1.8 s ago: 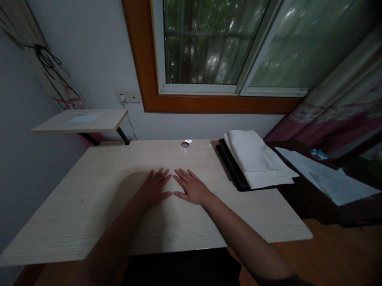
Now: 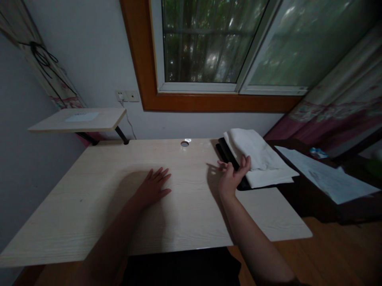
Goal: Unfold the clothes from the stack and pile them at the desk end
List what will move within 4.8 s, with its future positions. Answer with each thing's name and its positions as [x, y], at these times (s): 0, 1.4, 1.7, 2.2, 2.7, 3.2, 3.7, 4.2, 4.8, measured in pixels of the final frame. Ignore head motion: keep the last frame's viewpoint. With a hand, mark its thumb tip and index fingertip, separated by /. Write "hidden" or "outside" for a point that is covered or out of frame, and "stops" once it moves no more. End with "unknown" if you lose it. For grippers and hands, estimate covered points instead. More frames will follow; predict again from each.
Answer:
small white T-shirt: [249, 149] [244, 151] [234, 151] [207, 162] [205, 159] [182, 171] stops
left hand: [169, 191]/[171, 176] [169, 191]/[171, 176] [169, 191]/[171, 176] [169, 190]/[171, 176] [169, 190]/[170, 176] [168, 188]/[170, 175] [167, 186]/[171, 178] stops
right hand: [230, 164]/[250, 156] [219, 164]/[227, 153] [210, 166]/[216, 153] [190, 182]/[182, 176] [205, 169]/[205, 160] [190, 177]/[185, 167] [196, 171]/[197, 160] [187, 184]/[179, 175] [197, 171]/[194, 167]

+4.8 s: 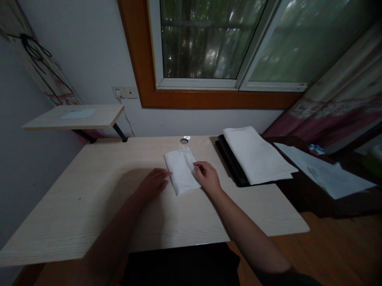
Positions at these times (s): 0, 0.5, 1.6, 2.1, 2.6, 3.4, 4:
small white T-shirt: [182, 171] [181, 168] [179, 170] [180, 173] [179, 163] [166, 167] [169, 170]
left hand: [167, 182]/[172, 174] [167, 182]/[173, 172] [166, 184]/[172, 173] [162, 178]/[163, 164] [141, 167]/[122, 156] [125, 164]/[110, 161] [159, 177]/[162, 172]
right hand: [197, 168]/[193, 164] [188, 179]/[179, 170] [182, 183]/[175, 173] [196, 170]/[192, 158] [220, 165]/[230, 150] [195, 168]/[196, 155] [196, 169]/[193, 166]

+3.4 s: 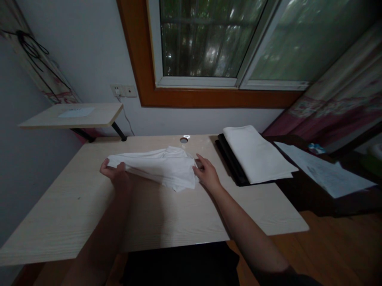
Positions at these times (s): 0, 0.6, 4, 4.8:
small white T-shirt: [165, 166] [168, 170] [171, 165] [172, 171]
left hand: [124, 164]/[108, 160] [158, 176]/[161, 172] unknown
right hand: [195, 167]/[196, 154] [196, 168]/[192, 165] [213, 160]/[212, 159] [193, 183]/[193, 189]

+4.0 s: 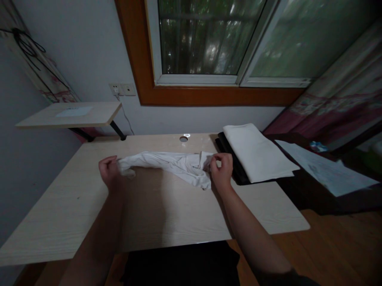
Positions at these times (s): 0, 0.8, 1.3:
right hand: [213, 159]/[212, 158] [193, 182]/[192, 189] [188, 172]/[184, 170]

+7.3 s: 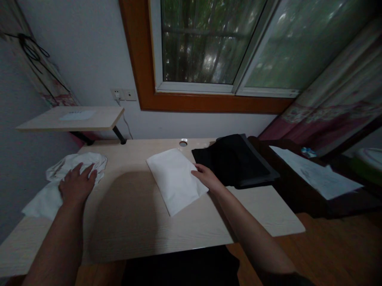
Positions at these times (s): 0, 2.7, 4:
small white T-shirt: [64, 181] [72, 183] [72, 183]
larger off-white garment: [176, 179] [165, 173] [166, 174]
right hand: [192, 172]/[191, 167] [167, 188]/[162, 177] [213, 160]/[211, 160]

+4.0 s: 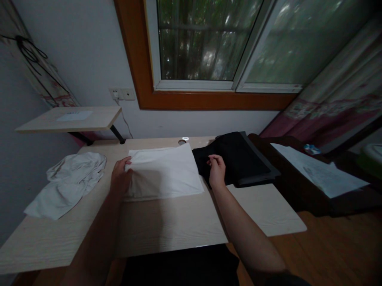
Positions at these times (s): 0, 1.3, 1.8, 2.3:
larger off-white garment: [164, 172] [162, 172] [164, 173] [180, 170]
left hand: [131, 170]/[131, 158] [167, 189]/[172, 186] [161, 179]/[164, 178] [148, 175]/[151, 167]
right hand: [211, 158]/[209, 158] [171, 190]/[168, 171] [177, 181]/[174, 176] [228, 158]/[231, 153]

